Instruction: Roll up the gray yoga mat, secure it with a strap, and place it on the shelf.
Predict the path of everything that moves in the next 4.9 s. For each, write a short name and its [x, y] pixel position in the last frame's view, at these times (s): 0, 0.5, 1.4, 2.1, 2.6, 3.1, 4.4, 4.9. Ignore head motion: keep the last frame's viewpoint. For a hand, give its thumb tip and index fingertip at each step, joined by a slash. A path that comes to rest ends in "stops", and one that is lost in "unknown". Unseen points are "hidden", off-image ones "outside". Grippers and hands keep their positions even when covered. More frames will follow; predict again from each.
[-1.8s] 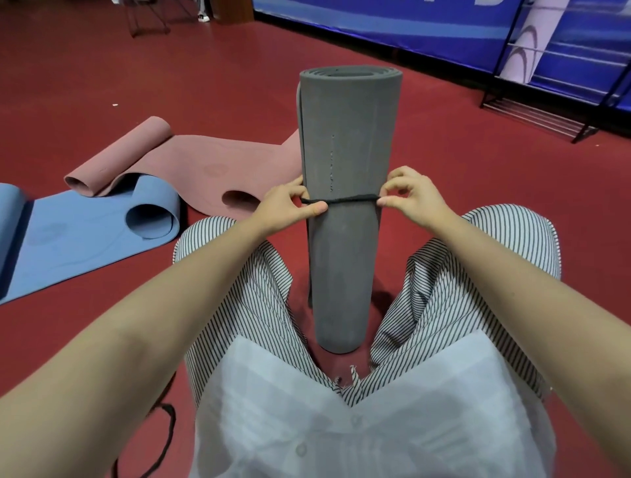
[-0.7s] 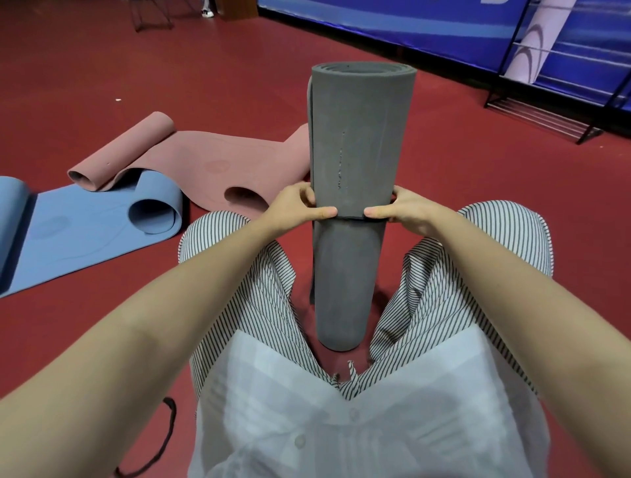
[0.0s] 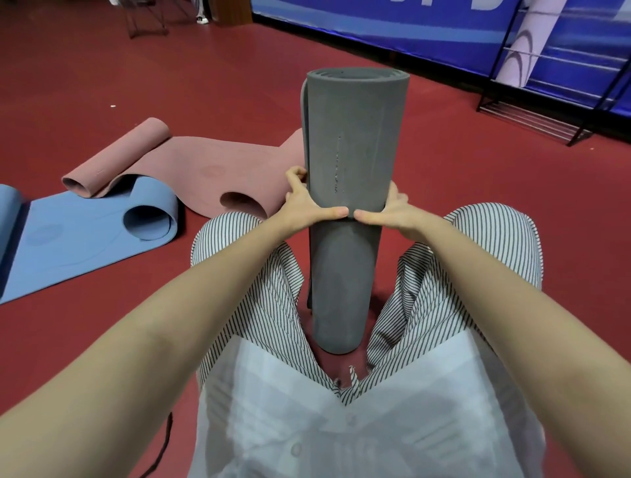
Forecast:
rolled gray yoga mat: [348, 211] [348, 210] [347, 205] [358, 162] [432, 16] outside outside outside
black elastic strap: [349, 219] [347, 214] [346, 210] [358, 159] [432, 14] outside outside outside
left hand: [352, 208]/[309, 175] [352, 200]/[322, 147] [348, 200]/[318, 168] [363, 143]/[341, 144] outside/[407, 8] outside outside outside
right hand: [350, 212]/[380, 184] [349, 209]/[370, 178] [348, 204]/[393, 166] [360, 143]/[376, 146] outside/[454, 16] outside outside outside

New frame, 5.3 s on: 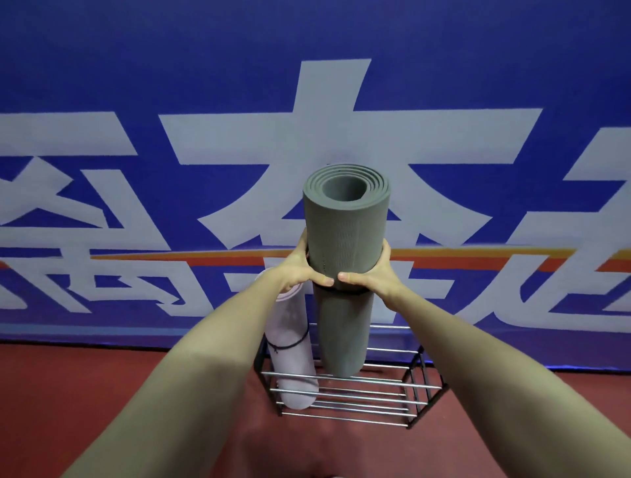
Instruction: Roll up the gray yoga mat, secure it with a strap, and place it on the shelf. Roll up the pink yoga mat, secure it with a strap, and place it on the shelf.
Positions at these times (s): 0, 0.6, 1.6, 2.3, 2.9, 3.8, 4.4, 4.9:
rolled gray yoga mat: [345, 278] [333, 282] [327, 304] [330, 295] [326, 297] [320, 316] [281, 376] hidden
black elastic strap: [343, 292] [328, 303] [325, 331] [329, 316] [327, 318] [298, 357] [271, 392] hidden
left hand: [332, 290]/[316, 231] [327, 299]/[315, 249] [321, 335]/[314, 294] [332, 313]/[319, 280] [315, 320]/[315, 302] [298, 328]/[290, 320] outside unknown
right hand: [336, 277]/[373, 239] [331, 293]/[367, 267] [335, 336]/[354, 303] [334, 319]/[351, 296] [319, 316]/[342, 296] [308, 328]/[321, 340] outside unknown

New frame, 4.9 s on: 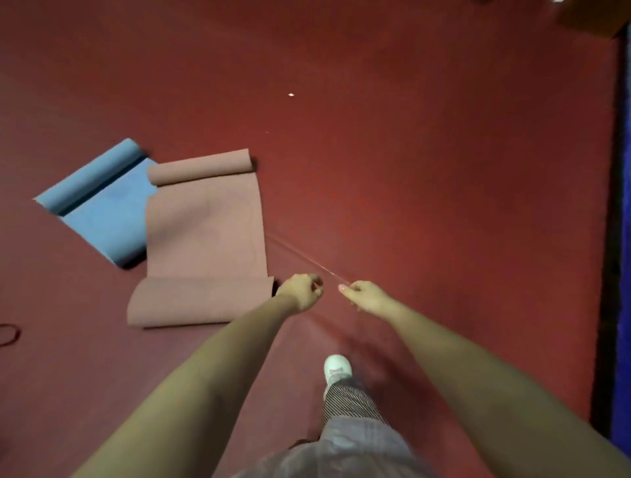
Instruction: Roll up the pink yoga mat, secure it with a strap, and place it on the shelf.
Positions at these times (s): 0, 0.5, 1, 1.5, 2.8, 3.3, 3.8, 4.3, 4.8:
pink yoga mat: [204, 239] [204, 239] [204, 239] [204, 239] [198, 271] [179, 275] [163, 302] [122, 325] [105, 343]
left hand: [320, 289]/[319, 286] [182, 243]/[184, 246] [124, 265]/[130, 269] [176, 279]/[176, 276] [162, 320]/[171, 313] unknown
right hand: [338, 287]/[348, 301] [202, 229]/[215, 235] [149, 242]/[162, 249] [188, 276]/[190, 277] [192, 318]/[202, 311] [143, 328]/[158, 322] [111, 369]/[128, 361] [29, 400]/[57, 393] [24, 411]/[37, 404]

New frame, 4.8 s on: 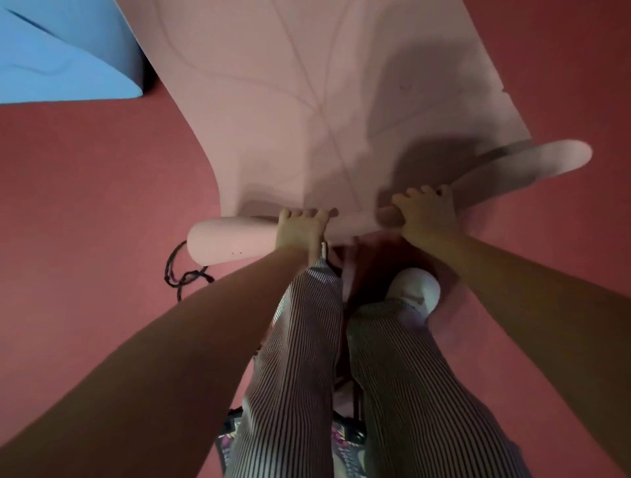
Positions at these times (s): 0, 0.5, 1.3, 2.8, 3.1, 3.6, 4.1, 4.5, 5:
pink yoga mat: [330, 113] [316, 160] [310, 193] [289, 214] [287, 219] [292, 223] [293, 211] stops
left hand: [317, 236]/[331, 206] [302, 257]/[322, 233] [315, 266]/[310, 247] [294, 275]/[288, 257] [295, 280]/[292, 265] [292, 272]/[289, 266] [290, 262]/[292, 251] [291, 265]/[288, 263] [296, 270]/[307, 249]
right hand: [398, 220]/[396, 204] [359, 258]/[368, 235] [339, 262]/[351, 247] [308, 270]/[316, 251] [309, 276]/[318, 265] [307, 268]/[315, 261] [311, 254]/[316, 254] stops

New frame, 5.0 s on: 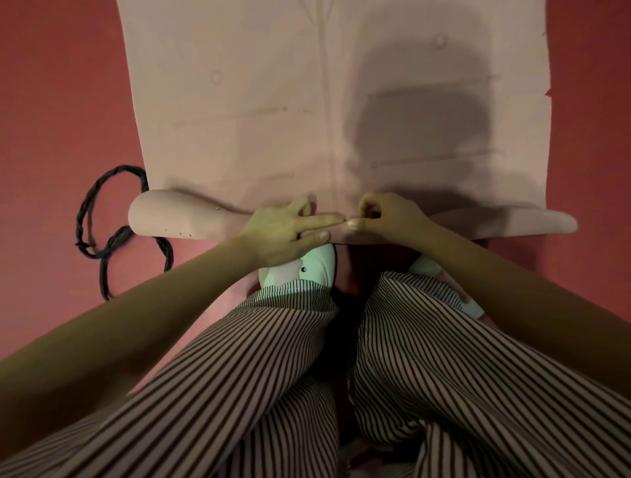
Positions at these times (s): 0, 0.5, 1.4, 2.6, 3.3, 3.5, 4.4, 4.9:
left hand: [331, 232]/[347, 207] [329, 231]/[342, 208] [333, 233]/[338, 210] [328, 229]/[322, 217] [328, 214]/[318, 217] [329, 210]/[326, 208] [273, 230]/[254, 222] [266, 216]/[256, 224]
right hand: [346, 223]/[360, 219] [376, 226]/[405, 231] [397, 234]/[407, 224] [421, 228]/[429, 219] [416, 216]/[447, 215] [419, 214]/[439, 218] [431, 221]/[442, 223] [431, 216]/[443, 205]

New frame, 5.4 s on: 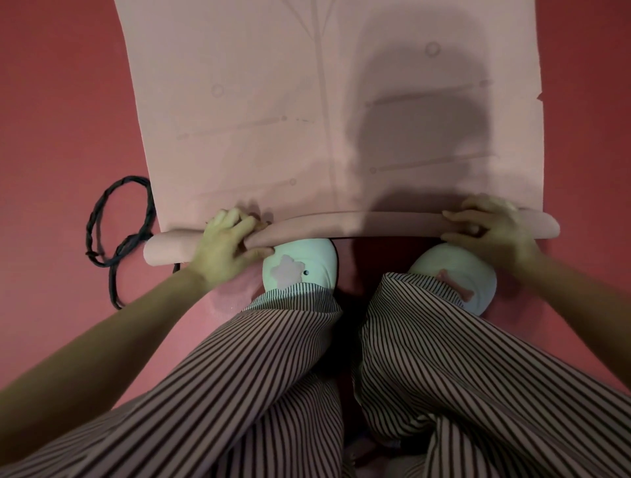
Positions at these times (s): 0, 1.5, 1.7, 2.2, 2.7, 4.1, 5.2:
pink yoga mat: [338, 125] [336, 112] [336, 114] [336, 115] [334, 109] [328, 87] [328, 76]
left hand: [275, 246]/[259, 231] [276, 214]/[268, 217] [278, 220]/[267, 214] [272, 212]/[259, 211] [279, 210]/[262, 204] [285, 190]/[283, 175] [293, 180]/[288, 165]
right hand: [442, 230]/[444, 216] [420, 229]/[450, 209] [421, 220]/[448, 207] [421, 206]/[455, 192] [422, 191]/[430, 177] [400, 195]/[430, 179] [388, 198]/[415, 163]

